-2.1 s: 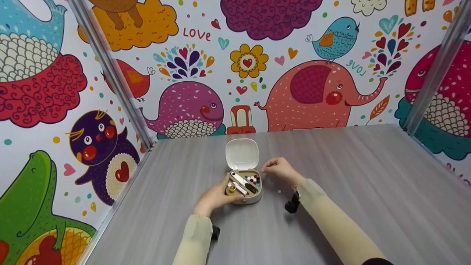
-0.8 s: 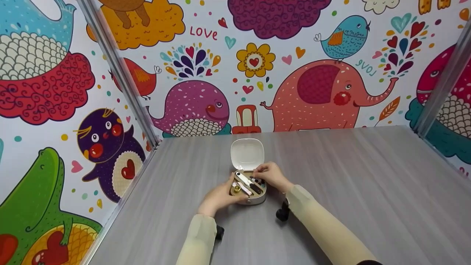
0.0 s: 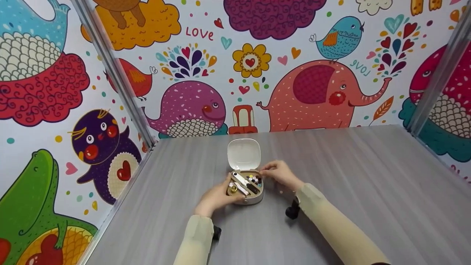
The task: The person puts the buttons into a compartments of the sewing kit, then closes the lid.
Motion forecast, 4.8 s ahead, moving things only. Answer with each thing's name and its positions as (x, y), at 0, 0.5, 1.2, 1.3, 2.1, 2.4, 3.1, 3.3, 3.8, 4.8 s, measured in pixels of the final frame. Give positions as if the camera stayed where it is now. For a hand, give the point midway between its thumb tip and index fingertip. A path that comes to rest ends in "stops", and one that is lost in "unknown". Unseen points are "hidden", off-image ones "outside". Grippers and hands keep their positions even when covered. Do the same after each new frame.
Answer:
small white button: (280, 192) (280, 192) (280, 192) (280, 192) (282, 194) (282, 193) (284, 184) (285, 181) (285, 174) (279, 171)
right hand: (260, 176) (278, 184) (279, 194) (279, 195) (282, 196) (282, 195) (283, 186) (284, 184) (284, 176) (277, 172)

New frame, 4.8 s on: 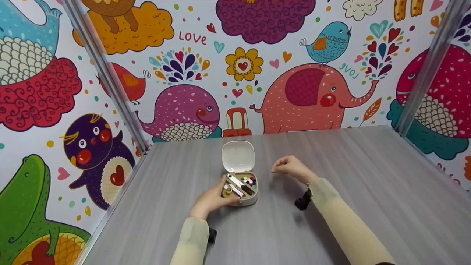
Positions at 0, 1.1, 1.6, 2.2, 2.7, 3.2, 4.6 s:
small white button: (273, 172) (249, 175) (248, 176) hidden hidden hidden hidden
left hand: (231, 189) (231, 189) (231, 189) (231, 189) (232, 189) (230, 186) (230, 154)
right hand: (271, 173) (249, 178) (248, 179) (252, 177) (251, 187) stops

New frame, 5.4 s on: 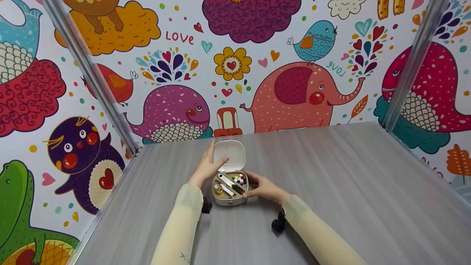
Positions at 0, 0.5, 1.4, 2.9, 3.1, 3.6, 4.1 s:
left hand: (220, 152) (219, 152) (219, 158) (222, 181) (222, 185) (223, 189) (223, 190)

